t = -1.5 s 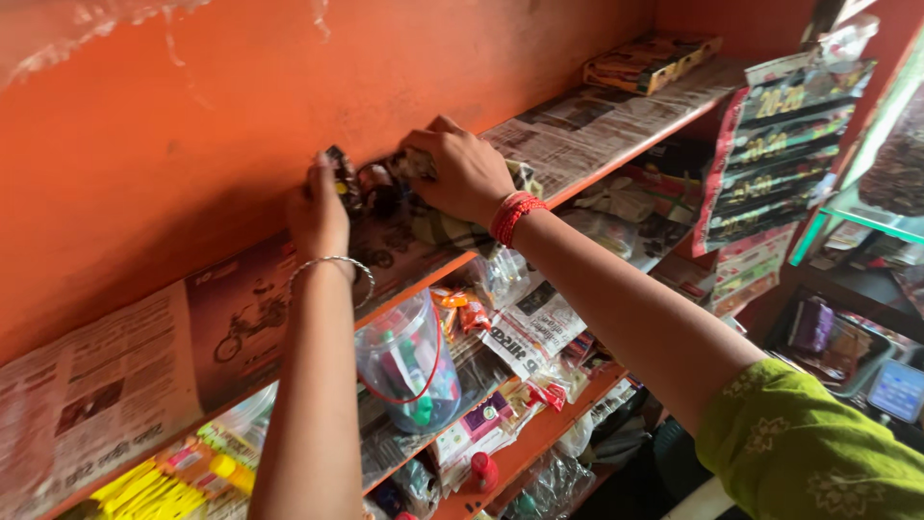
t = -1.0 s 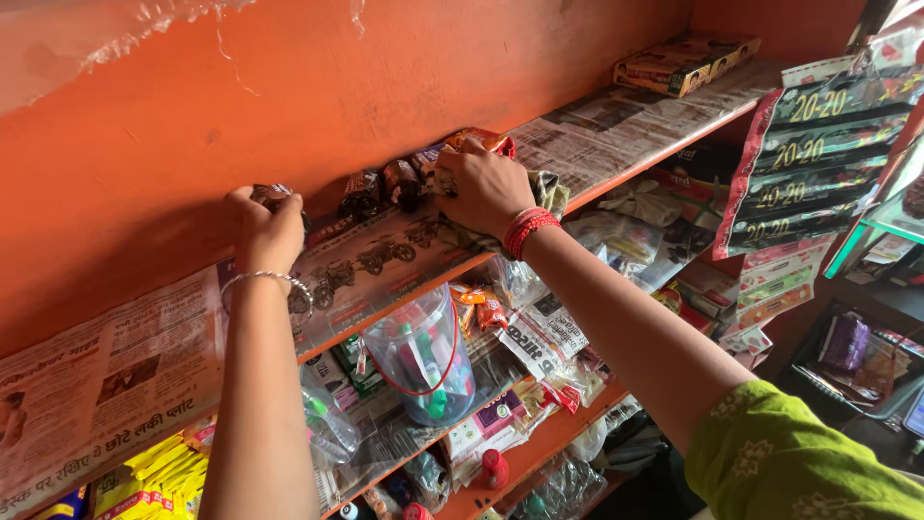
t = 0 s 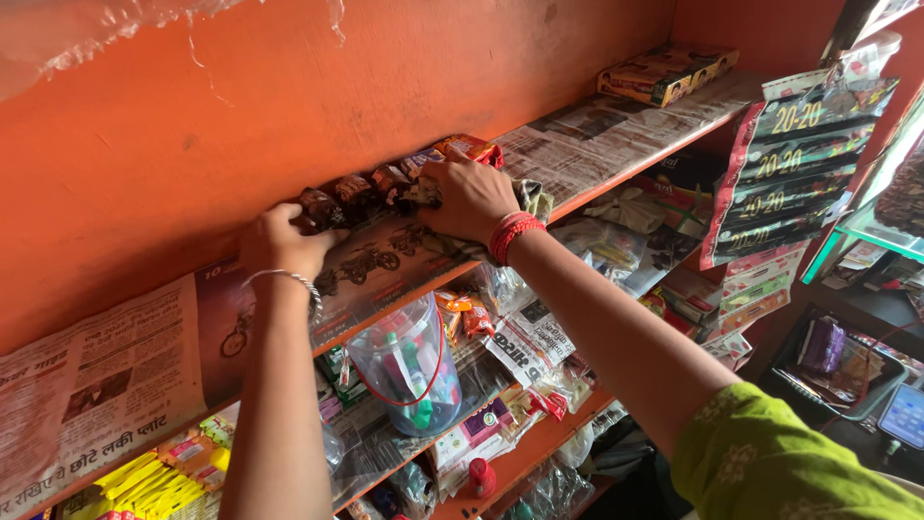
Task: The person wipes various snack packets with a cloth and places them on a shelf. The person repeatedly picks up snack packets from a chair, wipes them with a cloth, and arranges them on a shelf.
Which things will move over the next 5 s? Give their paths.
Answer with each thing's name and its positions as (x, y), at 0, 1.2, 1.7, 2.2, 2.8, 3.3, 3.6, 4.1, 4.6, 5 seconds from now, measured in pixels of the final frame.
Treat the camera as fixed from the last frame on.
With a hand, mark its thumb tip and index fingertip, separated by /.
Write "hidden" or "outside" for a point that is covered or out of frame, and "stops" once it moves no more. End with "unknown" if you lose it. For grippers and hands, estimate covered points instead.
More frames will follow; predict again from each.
checked cleaning cloth: (498, 209) (491, 215) (494, 214) (484, 211) (549, 238) (748, 391) outside outside outside outside
left hand: (342, 235)/(300, 215) (376, 194)/(388, 167) (337, 224)/(344, 176) (392, 254)/(355, 213) (517, 269)/(492, 232) (690, 366)/(687, 332) (815, 474)/(826, 436) outside outside outside
right hand: (419, 217)/(425, 175) (422, 222)/(415, 177) (423, 220)/(421, 179) (425, 214)/(416, 176) (507, 240)/(502, 191) (702, 384)/(712, 333) outside/(870, 476) outside outside outside

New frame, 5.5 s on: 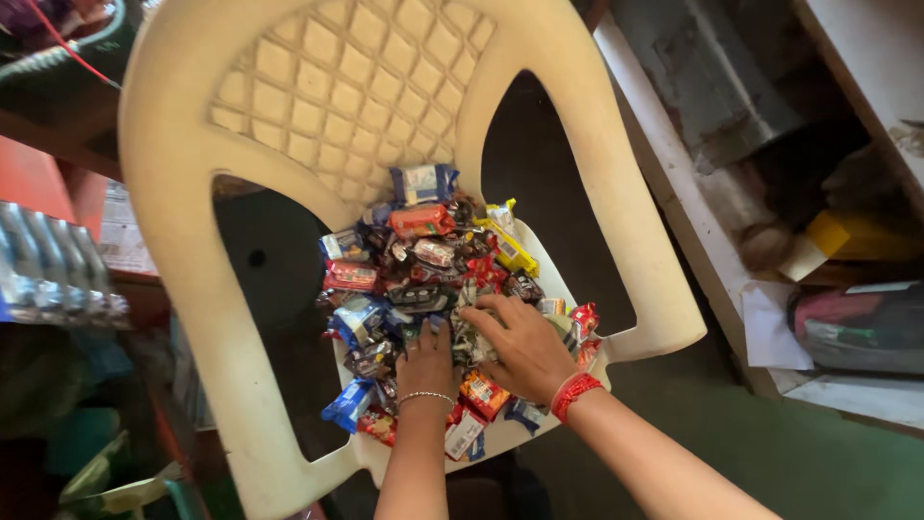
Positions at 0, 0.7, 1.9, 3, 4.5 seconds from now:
checked cleaning cloth: (498, 332) (484, 324) (473, 506) outside (301, 506)
green snack packet: (441, 343) (451, 329) (399, 469) (319, 434) hidden
left hand: (458, 374)/(440, 323) (464, 367)/(433, 314) (386, 467)/(408, 381) (326, 412)/(384, 368) (270, 404)/(361, 352)
right hand: (485, 364)/(467, 314) (483, 355)/(464, 308) (458, 442)/(444, 374) outside/(257, 448) (286, 455)/(211, 358)

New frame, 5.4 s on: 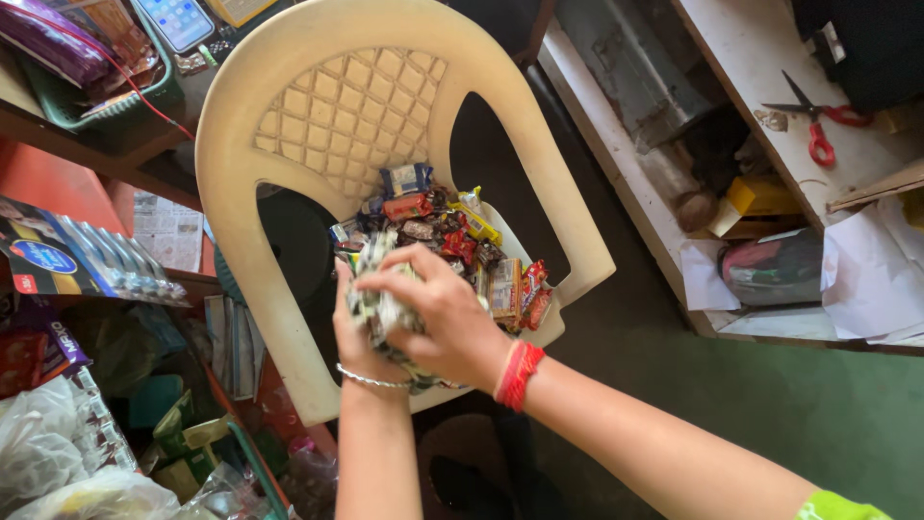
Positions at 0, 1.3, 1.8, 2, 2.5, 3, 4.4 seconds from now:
checked cleaning cloth: (387, 311) (439, 288) (436, 281) (389, 287) (416, 243) (417, 257) (403, 341)
green snack packet: hidden (398, 315) (383, 308) (351, 284) (375, 291) (376, 295) hidden
left hand: (336, 258)/(381, 245) (366, 282)/(393, 279) (337, 277)/(373, 269) (327, 263)/(377, 232) (337, 261)/(369, 241) (332, 267)/(372, 252) (350, 284)/(386, 262)
right hand: (394, 325)/(361, 288) (409, 238)/(404, 228) (411, 246)/(399, 223) (401, 282)/(372, 232) (428, 266)/(406, 211) (428, 266)/(402, 218) (409, 328)/(381, 290)

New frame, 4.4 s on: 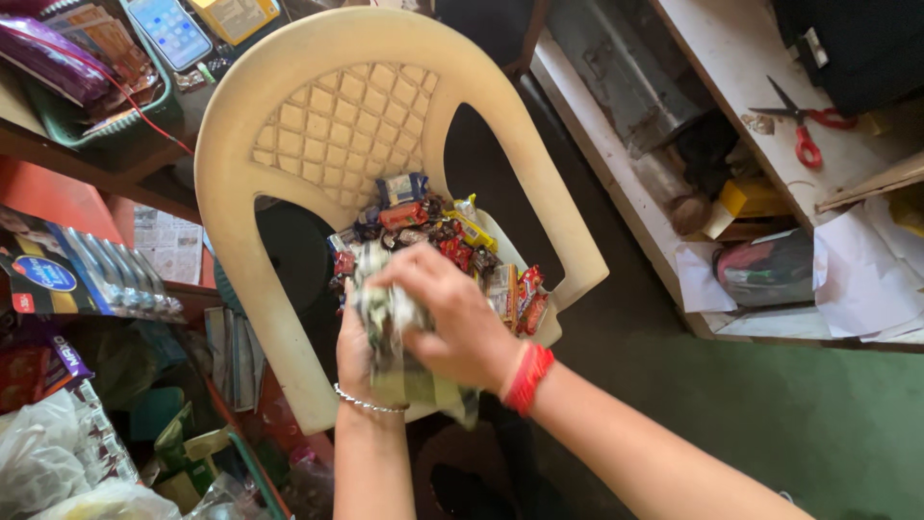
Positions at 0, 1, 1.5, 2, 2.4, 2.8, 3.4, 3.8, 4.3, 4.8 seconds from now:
checked cleaning cloth: (401, 335) (434, 372) hidden hidden hidden hidden hidden hidden hidden hidden
left hand: (349, 280)/(385, 257) (293, 287)/(346, 263) unknown
right hand: (407, 322)/(376, 285) (439, 338)/(407, 292) unknown

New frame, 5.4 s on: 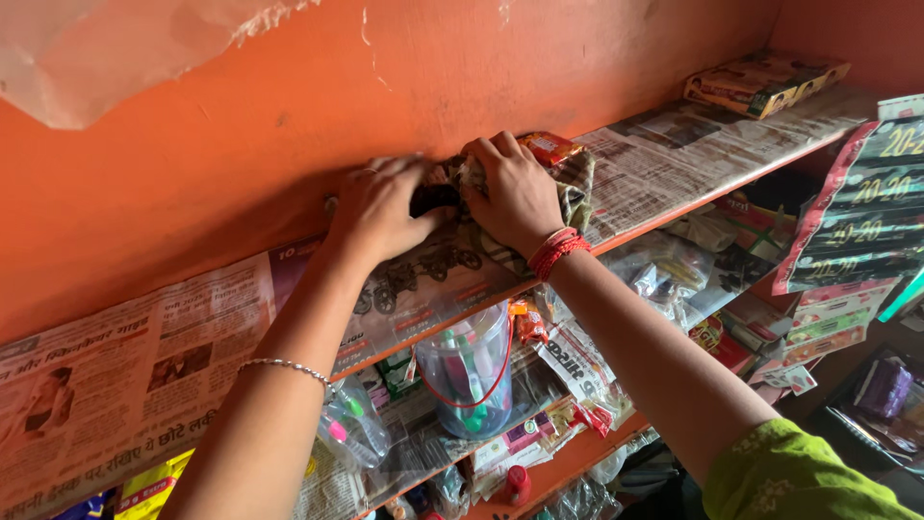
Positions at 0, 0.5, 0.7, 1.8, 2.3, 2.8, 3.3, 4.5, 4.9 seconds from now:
checked cleaning cloth: (534, 195) (540, 201) (537, 204) (900, 467) outside outside outside outside outside
left hand: (437, 213)/(425, 160) (438, 216)/(438, 168) (448, 227)/(440, 189) (846, 421)/(865, 372) outside outside outside outside outside
right hand: (469, 190)/(469, 149) (469, 193)/(473, 151) (469, 193)/(472, 153) (883, 439)/outside outside outside outside outside outside

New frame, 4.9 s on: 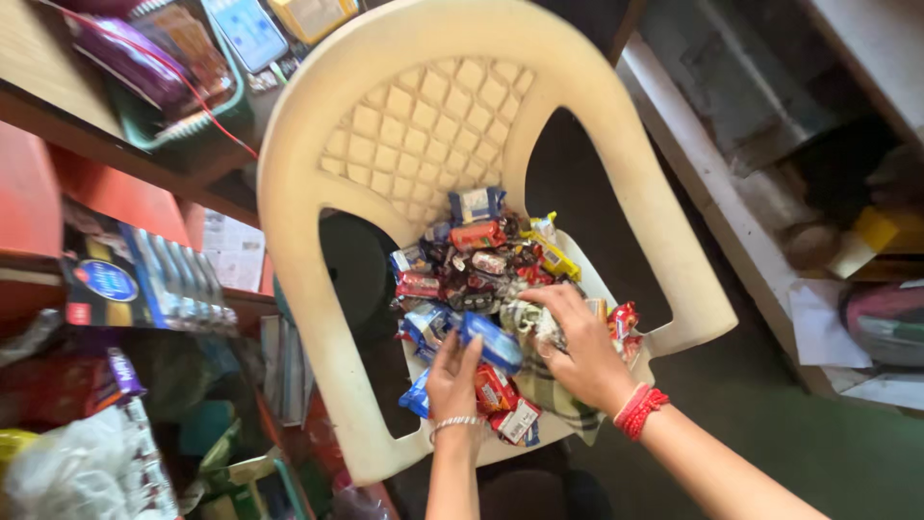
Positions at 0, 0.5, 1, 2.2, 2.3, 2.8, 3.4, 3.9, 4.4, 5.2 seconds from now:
checked cleaning cloth: (549, 361) (518, 438) (564, 508) (441, 283) (425, 287) (478, 279) (433, 339) hidden hidden hidden
blue snack packet: (491, 344) (493, 394) (498, 489) (378, 266) (382, 266) (405, 271) hidden hidden hidden hidden
left hand: (475, 343)/(461, 330) (461, 378)/(501, 360) (467, 400)/(516, 381) (370, 252)/(414, 229) (371, 254)/(417, 231) (387, 245)/(452, 227) (356, 258)/(422, 235) (10, 204)/(180, 162) unknown
right hand: (543, 342)/(524, 297) (509, 409)/(489, 366) (551, 513)/(521, 451) (421, 261)/(388, 195) (426, 281)/(386, 218) (472, 283)/(445, 210) (439, 338)/(390, 250) unknown

